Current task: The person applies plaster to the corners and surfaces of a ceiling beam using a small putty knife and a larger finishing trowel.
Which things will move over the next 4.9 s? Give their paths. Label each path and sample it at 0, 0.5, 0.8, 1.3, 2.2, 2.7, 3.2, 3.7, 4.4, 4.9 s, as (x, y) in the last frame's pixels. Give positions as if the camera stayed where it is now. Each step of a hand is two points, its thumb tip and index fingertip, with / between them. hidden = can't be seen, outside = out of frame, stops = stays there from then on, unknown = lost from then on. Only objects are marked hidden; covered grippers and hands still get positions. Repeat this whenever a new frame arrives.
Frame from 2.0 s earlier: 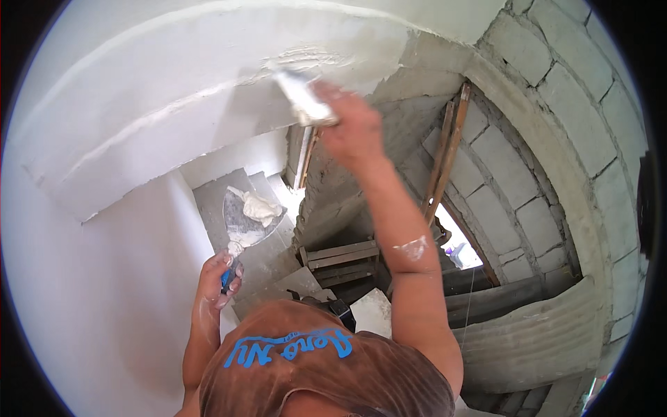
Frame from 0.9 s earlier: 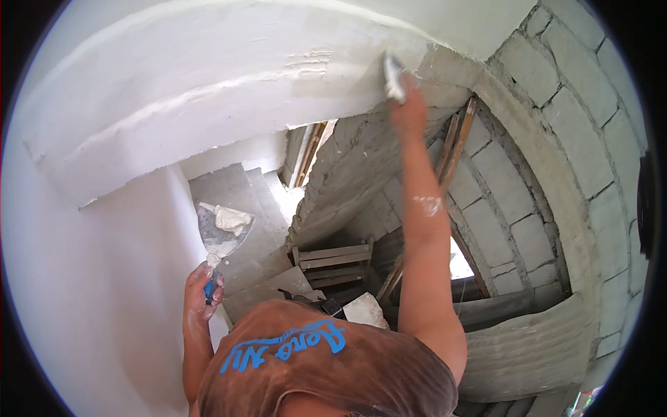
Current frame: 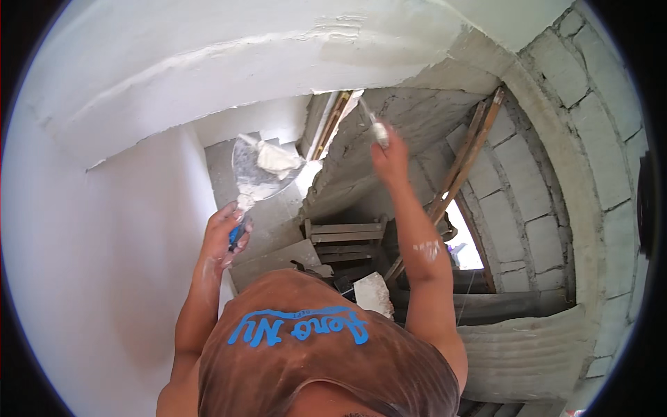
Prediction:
blue-handled putty knife: (251, 190) (268, 185) (269, 198) (273, 184) (267, 208) (232, 185) (229, 190) (241, 186) (268, 196) (254, 177)
rectangular metal finishing trowel: (374, 123) (331, 177) (388, 16) (328, 123) (314, 189) (357, 33) (312, 112) (303, 171) (351, 27) (308, 212)
left hand: (239, 211)/(248, 208) (254, 210)/(253, 189) (260, 225)/(255, 208) (264, 199)/(268, 197) (254, 225)/(260, 228) (218, 208)/(229, 204) (222, 213)/(231, 209) (240, 208)/(246, 202) (257, 212)/(269, 209) (253, 200)/(258, 197)
right hand: (373, 147)/(377, 122) (353, 171)/(341, 154) (399, 32)/(409, 4) (340, 148)/(338, 123) (334, 201)/(317, 185) (381, 61)/(365, 20) (328, 138)/(323, 107) (313, 185)/(289, 170) (353, 46)/(329, 17) (322, 205)/(318, 194)

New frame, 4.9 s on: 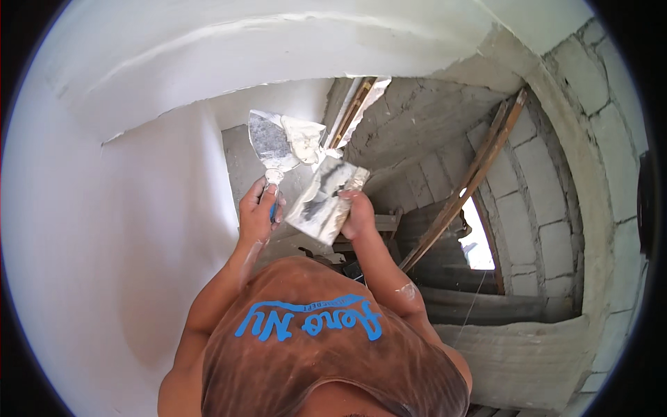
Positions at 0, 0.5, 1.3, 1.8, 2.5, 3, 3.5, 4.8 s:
blue-handled putty knife: (275, 163) (273, 170) (296, 178) (300, 175) (282, 170) (283, 161) (316, 171) (276, 162)
rectangular metal finishing trowel: (327, 200) (314, 202) (350, 173) (327, 146) (359, 125) (379, 139) (383, 6) (349, 79)
left hand: (273, 185)/(278, 183) (273, 196)/(267, 180) (292, 193)/(298, 196) (289, 191)/(297, 193) (277, 188)/(285, 185) (277, 178)/(284, 176) (303, 188)/(312, 190) (266, 185)/(274, 187)
right hand: (341, 194)/(337, 183) (334, 190)/(316, 183) (360, 164)/(352, 154) (349, 159)/(339, 138) (377, 145)/(365, 118) (392, 149)/(363, 146) (384, 32)/(358, 0) (349, 92)/(326, 68)

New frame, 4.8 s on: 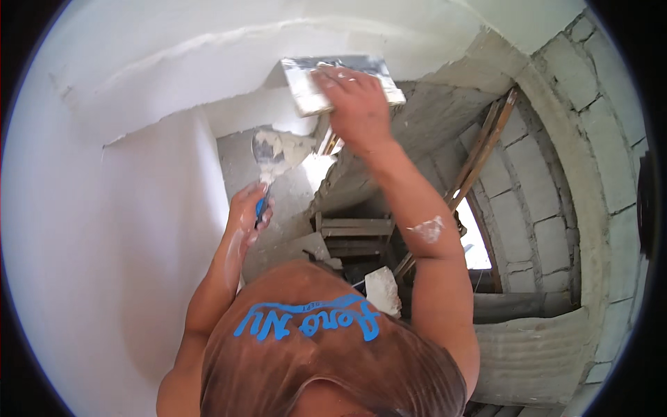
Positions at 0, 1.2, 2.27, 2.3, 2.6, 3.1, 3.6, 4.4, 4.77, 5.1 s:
blue-handled putty knife: (271, 167) (287, 168) (247, 172) (248, 171) (227, 167) (271, 175) (252, 173) (227, 172) (240, 186) (230, 186)
rectangular metal finishing trowel: (340, 84) (332, 60) (299, 145) (297, 145) (303, 164) (298, 15) outside (295, 164) (280, 179) (294, 14)
left hand: (262, 189)/(269, 191) (279, 185)/(285, 186) (245, 192)/(252, 191) (247, 193)/(253, 191) (229, 189)/(234, 185) (262, 193)/(270, 192) (247, 196)/(256, 194) (234, 202)/(221, 184) (234, 216)/(228, 195) (234, 214)/(224, 200)
right hand: (340, 96)/(317, 75) (328, 75)/(309, 55) (315, 152)/(287, 143) (309, 153)/(281, 145) (312, 167)/(289, 167) (294, 31)/(265, 9) (301, 12)/outside (304, 151)/(302, 144) (298, 157)/(286, 155) (292, 56)/(287, 3)

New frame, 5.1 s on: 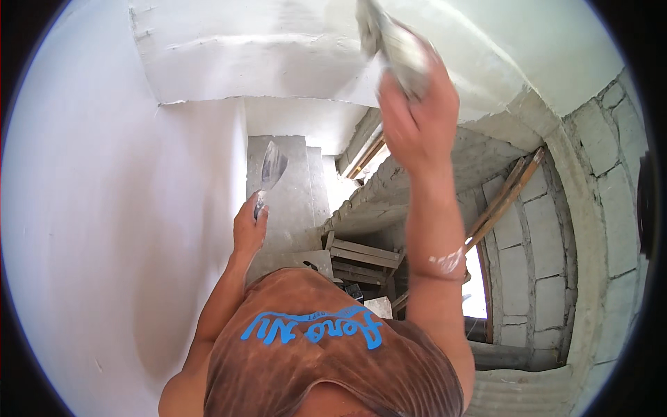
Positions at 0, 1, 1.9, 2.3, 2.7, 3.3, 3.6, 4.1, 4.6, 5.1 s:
blue-handled putty knife: (268, 180) (261, 204) (248, 193) (255, 187) (243, 190) (239, 194) (234, 190) (244, 203) (242, 188) (236, 201)
rectangular metal finishing trowel: (394, 44) (315, 180) (387, 25) (282, 64) (254, 36) (253, 36) (250, 91) (283, 188) (296, 189) (180, 17)
left hand: (265, 208)/(258, 192) (249, 225)/(258, 221) (246, 220)/(238, 202) (254, 216)/(245, 199) (245, 218)/(236, 204) (242, 222)/(233, 209) (240, 219)/(232, 207) (239, 223)/(248, 220) (237, 222)/(229, 199) (236, 231)/(226, 212)
right hand: (381, 79)/(391, 33) (329, 193)/(312, 174) (352, 71)/(354, 37) (270, 76)/(257, 51) (234, 57)/(219, 27) (231, 56)/(220, 30) (230, 107)/(220, 86) (309, 202)/(279, 193) (318, 173)/(306, 170) (197, 41)/(182, 12)

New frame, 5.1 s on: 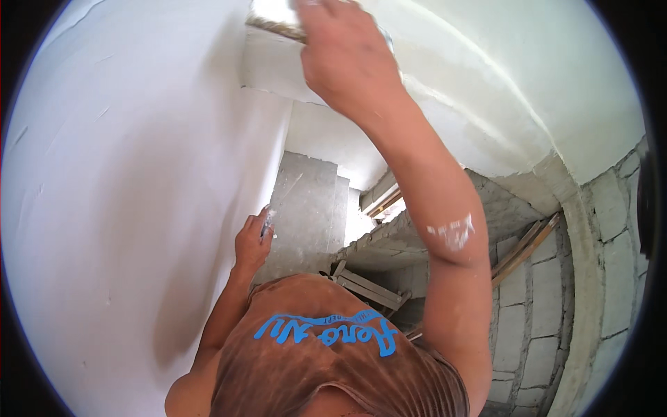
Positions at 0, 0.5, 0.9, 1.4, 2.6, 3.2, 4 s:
blue-handled putty knife: (280, 200) (290, 209) (264, 194) (280, 213) (278, 224) (285, 212) (288, 212)
rectangular metal finishing trowel: (313, 19) (305, 120) (304, 175) (353, 200) outside (305, 0) (342, 175)
left hand: (272, 227)/(268, 208) (281, 232)/(278, 214) (264, 219)/(274, 215) (285, 258)/(272, 238) (281, 255)/(268, 238) (289, 237)/(277, 218) (276, 238)/(291, 225)
right hand: (320, 45)/(315, 15) (282, 135)/(279, 120) (344, 185)/(302, 179) (363, 202)/(356, 192) (316, 28)/(279, 29) (314, 28)/(293, 27) (358, 195)/(336, 174)

